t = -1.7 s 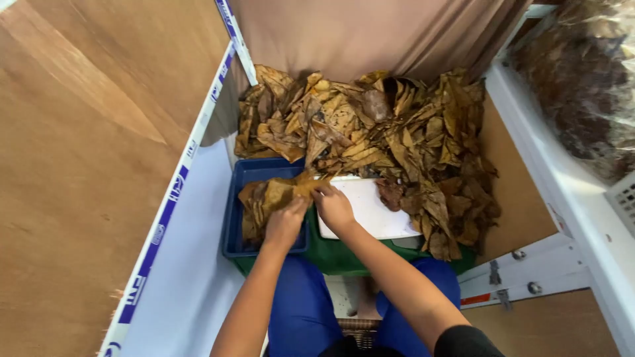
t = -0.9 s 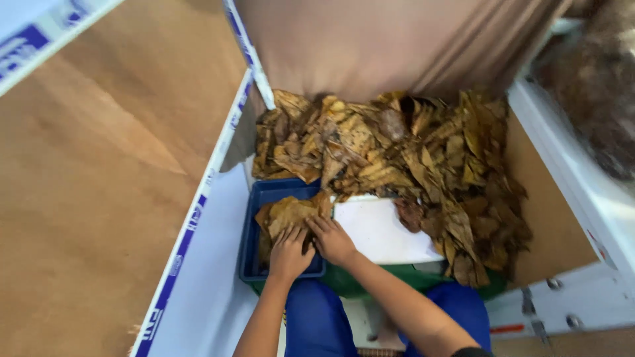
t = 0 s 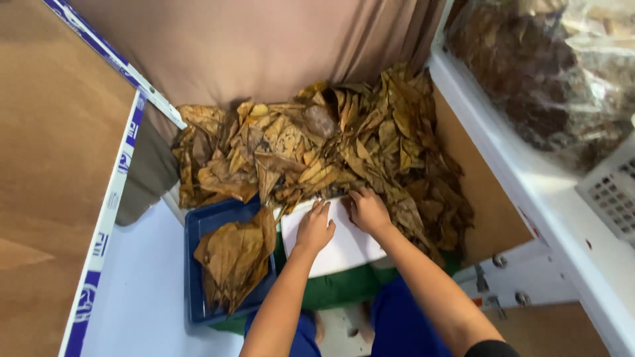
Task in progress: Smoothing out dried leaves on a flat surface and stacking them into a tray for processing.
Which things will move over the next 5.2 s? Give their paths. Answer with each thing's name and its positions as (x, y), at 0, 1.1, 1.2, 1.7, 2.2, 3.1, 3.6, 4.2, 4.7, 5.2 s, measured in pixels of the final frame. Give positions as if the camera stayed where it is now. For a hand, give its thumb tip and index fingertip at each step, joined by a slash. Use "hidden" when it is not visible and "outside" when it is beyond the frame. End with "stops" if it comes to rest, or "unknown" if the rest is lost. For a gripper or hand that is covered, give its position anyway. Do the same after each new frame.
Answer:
small oval dried leaf: hidden (327, 179) (323, 188) (310, 222) (320, 246) (328, 239) stops
crumpled brown rag: (357, 205) (352, 215) (352, 215) (352, 215) (352, 215) (352, 215) (352, 215) (348, 206) (338, 241) (345, 217)
left hand: (330, 222)/(328, 204) (318, 186)/(316, 176) (315, 195)/(315, 187) (311, 232)/(306, 228) (323, 249)/(321, 248) (330, 238)/(318, 231) (321, 248)/(320, 240) (335, 253)/(327, 243) (322, 260)/(323, 247) (326, 259)/(325, 245)
right hand: (352, 205)/(351, 195) (335, 183)/(337, 177) (335, 186)/(337, 186) (317, 216)/(325, 206) (329, 240)/(329, 238) (343, 236)/(346, 237) (341, 244)/(350, 247) (349, 213)/(340, 197) (334, 255)/(333, 242) (339, 222)/(345, 215)

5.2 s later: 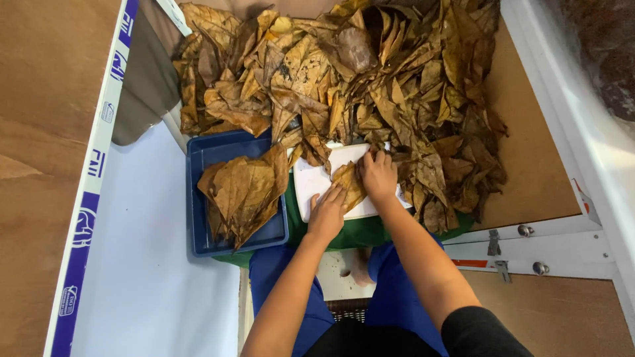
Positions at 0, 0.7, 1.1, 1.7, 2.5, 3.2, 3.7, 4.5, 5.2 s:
crumpled brown rag: (368, 164) (357, 196) (369, 163) (349, 205) (353, 158) (352, 197) (346, 155) (354, 200) (368, 160)
left hand: (346, 205)/(346, 190) (344, 206)/(341, 187) (346, 210)/(342, 190) (338, 214)/(337, 216) (345, 215)/(341, 204) (342, 218)/(343, 215) (343, 216)/(344, 212) stops
right hand: (361, 168)/(369, 162) (351, 207)/(355, 192) (358, 167)/(369, 162) (343, 213)/(348, 201) (346, 162)/(355, 155) (348, 209)/(350, 201) (338, 162)/(345, 156) (351, 206)/(357, 199) (373, 152)/(380, 152)

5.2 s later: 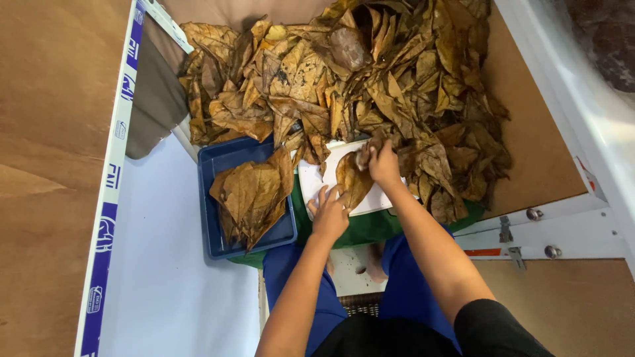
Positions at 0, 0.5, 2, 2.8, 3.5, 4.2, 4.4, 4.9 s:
crumpled brown rag: (369, 156) (353, 200) (353, 174) (370, 155) (350, 167) (365, 166) (358, 190) (363, 163)
left hand: (348, 211)/(349, 204) (340, 214)/(340, 190) (346, 214)/(344, 187) (347, 213)/(347, 193) (347, 214)/(338, 183) (347, 216)/(341, 196) (348, 217)/(351, 201) (352, 216)/(355, 196)
right hand: (373, 147)/(380, 146) (353, 206)/(355, 200) (351, 180)/(356, 170) (366, 150)/(373, 148) (345, 178)/(350, 169) (362, 162)/(372, 156) (358, 191)/(363, 184) (366, 167)/(368, 159)

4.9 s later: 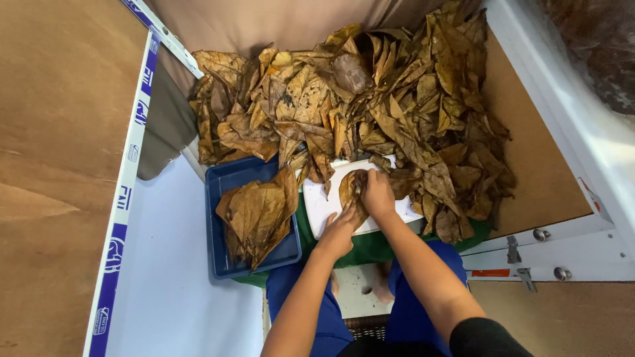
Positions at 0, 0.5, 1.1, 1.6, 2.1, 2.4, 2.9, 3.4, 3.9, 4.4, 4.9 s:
small oval dried leaf: (351, 195) (355, 199) (353, 219) (346, 195) (360, 201) (352, 202) (349, 194) (342, 194) (342, 196) (352, 193) (354, 191)
crumpled brown rag: (365, 182) (382, 164) (386, 165) (386, 165) (384, 161) (377, 169) (352, 212) (346, 190) (348, 171) (366, 184) (357, 201)
left hand: (354, 235)/(357, 215) (354, 227)/(352, 222) (341, 223)/(332, 198) (342, 213)/(346, 204) (343, 212)/(348, 201) (345, 231)/(346, 225) (347, 233)/(346, 227) (352, 232)/(346, 216) (356, 230)/(346, 213) (357, 229)/(353, 218) (353, 232)/(350, 216)
right hand: (368, 186)/(370, 179) (368, 171)/(373, 159) (354, 204)/(352, 202) (367, 205)/(362, 206) (382, 173)/(373, 155) (371, 180)/(374, 157) (354, 218)/(354, 214) (352, 195)/(353, 192) (351, 172)/(353, 169) (368, 182)/(372, 173) (364, 209)/(364, 204)

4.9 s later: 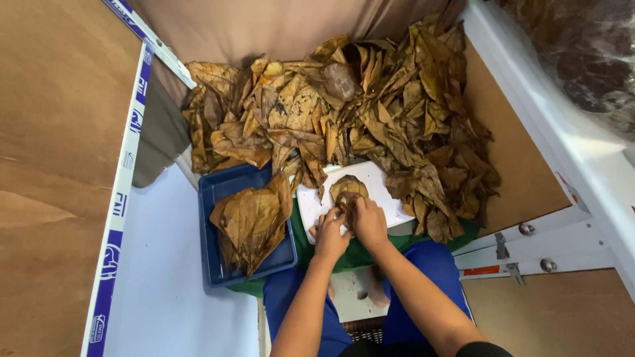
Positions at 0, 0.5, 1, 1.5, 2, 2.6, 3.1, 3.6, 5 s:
small oval dried leaf: (348, 193) (347, 199) (345, 195) (348, 191) (338, 206) (353, 201) (357, 196) (348, 205) (355, 200)
crumpled brown rag: (351, 203) (358, 174) (353, 204) (332, 206) (332, 178) (365, 206) (342, 200) (347, 170) (365, 170)
left hand: (349, 233)/(345, 219) (356, 230)/(346, 213) (361, 242)/(358, 232) (362, 255)/(357, 237) (362, 241)/(358, 227) (343, 240)/(346, 231) (344, 248)/(344, 231) (348, 252)/(344, 229) (349, 228)/(352, 216)
right hand: (359, 211)/(358, 207) (365, 175)/(366, 169) (356, 203)/(352, 197) (337, 203)/(339, 203) (339, 176)/(341, 176) (363, 208)/(364, 204) (345, 207)/(346, 200) (354, 177)/(350, 172) (373, 178)/(370, 167)

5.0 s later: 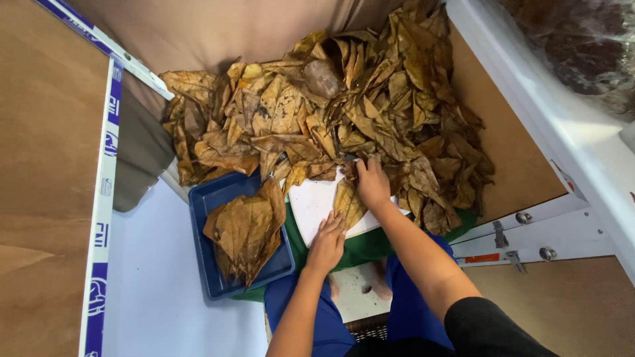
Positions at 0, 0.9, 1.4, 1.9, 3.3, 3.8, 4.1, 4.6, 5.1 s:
small oval dried leaf: (348, 202) (338, 199) (332, 202) (338, 202) (336, 207) (339, 207) (340, 199) (331, 214) (335, 206)
crumpled brown rag: (356, 171) (341, 216) (339, 191) (339, 167) (333, 173) (359, 189) (331, 222) (320, 192) (337, 177)
left hand: (344, 232)/(347, 219) (345, 238)/(342, 235) (350, 232)/(343, 220) (351, 232)/(347, 221) (343, 239)/(342, 233) (334, 239)/(340, 230) (357, 257)/(345, 239) (356, 261)/(346, 230) (339, 229)/(337, 207)
right hand: (365, 177)/(361, 167) (354, 230)/(353, 226) (350, 195)/(349, 192) (350, 178)/(355, 161) (342, 181)/(342, 176) (364, 183)/(362, 184) (339, 225)/(334, 220) (327, 194)/(328, 193) (347, 183)/(346, 173)

